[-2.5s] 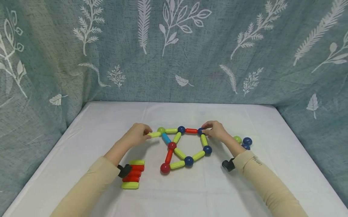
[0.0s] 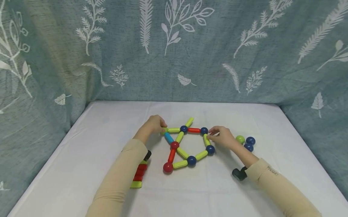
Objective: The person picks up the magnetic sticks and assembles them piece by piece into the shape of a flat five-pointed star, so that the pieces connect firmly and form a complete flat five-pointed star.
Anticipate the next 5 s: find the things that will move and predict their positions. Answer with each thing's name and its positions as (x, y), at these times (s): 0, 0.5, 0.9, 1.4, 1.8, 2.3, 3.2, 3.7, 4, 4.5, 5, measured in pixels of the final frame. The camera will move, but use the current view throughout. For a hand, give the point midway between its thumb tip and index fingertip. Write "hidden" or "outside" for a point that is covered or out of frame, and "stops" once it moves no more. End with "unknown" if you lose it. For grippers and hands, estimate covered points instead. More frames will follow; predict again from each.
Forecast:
lime green magnetic stick: (189, 122) (189, 122) (178, 123) (169, 136) (169, 137) (169, 137) (169, 137) (169, 137) (169, 137) (169, 137) (171, 134)
lime green magnetic stick: (143, 162) (143, 162) (143, 162) (143, 162) (143, 162) (143, 162) (168, 126) (174, 129) (174, 129) (174, 129) (177, 127)
left hand: (159, 129) (159, 129) (155, 141) (163, 163) (162, 165) (131, 158) (159, 126) (165, 127) (165, 127) (169, 149) (163, 160)
right hand: (200, 135) (201, 146) (201, 135) (196, 128) (196, 128) (195, 128) (196, 128) (196, 128) (196, 128) (195, 128) (197, 130)

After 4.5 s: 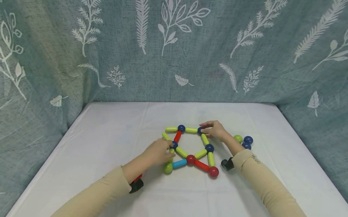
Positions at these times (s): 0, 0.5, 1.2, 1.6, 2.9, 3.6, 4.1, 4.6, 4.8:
lime green magnetic stick: (166, 137) (169, 135) (185, 127) stops
lime green magnetic stick: (171, 130) (174, 128) (196, 127) stops
dark blue magnetic ball: (248, 140) (248, 140) (248, 140) (248, 140) (248, 140) (225, 122) (198, 120) (191, 121) (191, 122)
left hand: (167, 150) (161, 161) (156, 140) stops
right hand: (193, 128) (195, 130) (202, 151) (205, 151) (238, 137) (216, 119) (191, 118) (184, 120) (184, 121)

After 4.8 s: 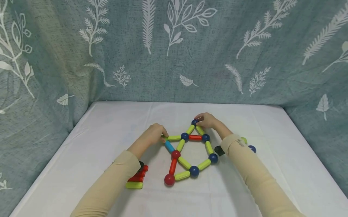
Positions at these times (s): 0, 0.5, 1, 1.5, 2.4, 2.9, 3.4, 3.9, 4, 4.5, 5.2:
lime green magnetic stick: (190, 129) (190, 129) (190, 129) (184, 129) (169, 141) stops
lime green magnetic stick: (200, 130) (200, 130) (200, 130) (193, 128) (175, 133) stops
dark blue magnetic ball: (195, 123) (195, 123) (195, 123) (186, 122) (164, 133) stops
red magnetic stick: (145, 168) (145, 168) (145, 168) (145, 168) (145, 168) (145, 168) (143, 162) (175, 125) (182, 122) (192, 124) (190, 125)
left hand: (161, 138) (161, 138) (160, 139) (158, 146) (160, 164) (134, 162) (135, 160) (166, 126) (172, 124) (183, 126) (168, 129)
right hand: (188, 122) (196, 127) (203, 153) (205, 146) (198, 132) stops

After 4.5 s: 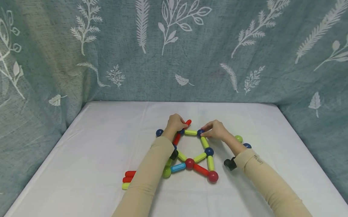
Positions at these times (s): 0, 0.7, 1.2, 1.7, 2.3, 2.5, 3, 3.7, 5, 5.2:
lime green magnetic stick: (166, 140) (166, 140) (166, 140) (166, 140) (162, 148) (164, 154) (176, 164) stops
lime green magnetic stick: (171, 132) (171, 132) (171, 132) (171, 132) (162, 138) (161, 144) (167, 156) stops
dark blue magnetic ball: (159, 133) (159, 133) (160, 134) (160, 134) (152, 144) (152, 154) (164, 170) stops
red magnetic stick: (188, 123) (186, 125) (186, 125) (186, 125) (173, 125) (167, 128) (162, 139) stops
red magnetic stick: (130, 174) (130, 174) (130, 174) (130, 174) (130, 174) (130, 174) (130, 174) (130, 174) (158, 131) (164, 128)
left hand: (179, 125) (164, 129) (156, 131) (156, 131) (150, 141) (150, 150) (159, 167) (129, 166) (150, 131) (156, 127)
right hand: (194, 132) (194, 132) (194, 133) (201, 173) (208, 157) (210, 147) (209, 132) stops

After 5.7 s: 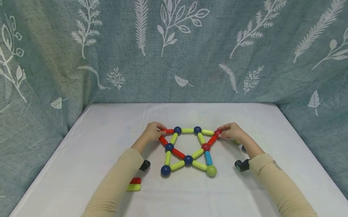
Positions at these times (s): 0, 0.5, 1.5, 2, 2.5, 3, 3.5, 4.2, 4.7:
lime green magnetic stick: (177, 165) (177, 165) (164, 145) (167, 142) stops
lime green magnetic stick: (167, 158) (167, 158) (165, 136) (171, 134) stops
dark blue magnetic ball: (166, 171) (166, 171) (155, 141) (161, 135) stops
red magnetic stick: (163, 140) (163, 140) (176, 124) (186, 125) stops
red magnetic stick: (168, 131) (168, 132) (186, 122) (195, 125) stops
dark blue magnetic ball: (244, 148) (244, 148) (244, 148) (244, 148) (244, 148) (247, 148) (246, 142) (203, 119) (193, 116)
left hand: (160, 130) (162, 136) (153, 141) (158, 136) stops
right hand: (210, 132) (210, 132) (210, 158) (211, 171) (228, 147) (236, 144) (235, 140) (195, 118) (185, 115)

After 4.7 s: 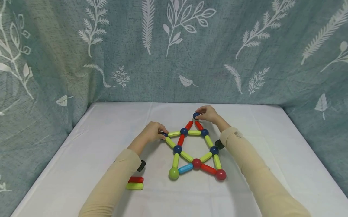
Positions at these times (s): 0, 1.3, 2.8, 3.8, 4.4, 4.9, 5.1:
lime green magnetic stick: (170, 142) (170, 142) (167, 155) (179, 168) stops
lime green magnetic stick: (174, 134) (174, 134) (166, 144) (170, 159) stops
dark blue magnetic ball: (164, 134) (164, 135) (157, 151) (167, 172) stops
red magnetic stick: (189, 125) (189, 125) (175, 129) (167, 141) stops
red magnetic stick: (199, 125) (199, 125) (183, 126) (173, 133) stops
dark blue magnetic ball: (196, 116) (194, 119) (175, 122) (162, 133) stops
red magnetic stick: (136, 180) (136, 180) (136, 180) (136, 180) (136, 179) (141, 167) (159, 141)
left hand: (160, 135) (161, 135) (155, 150) (148, 167) (130, 176) (134, 165) (152, 141)
right hand: (189, 115) (204, 138) (216, 154) (215, 136) stops

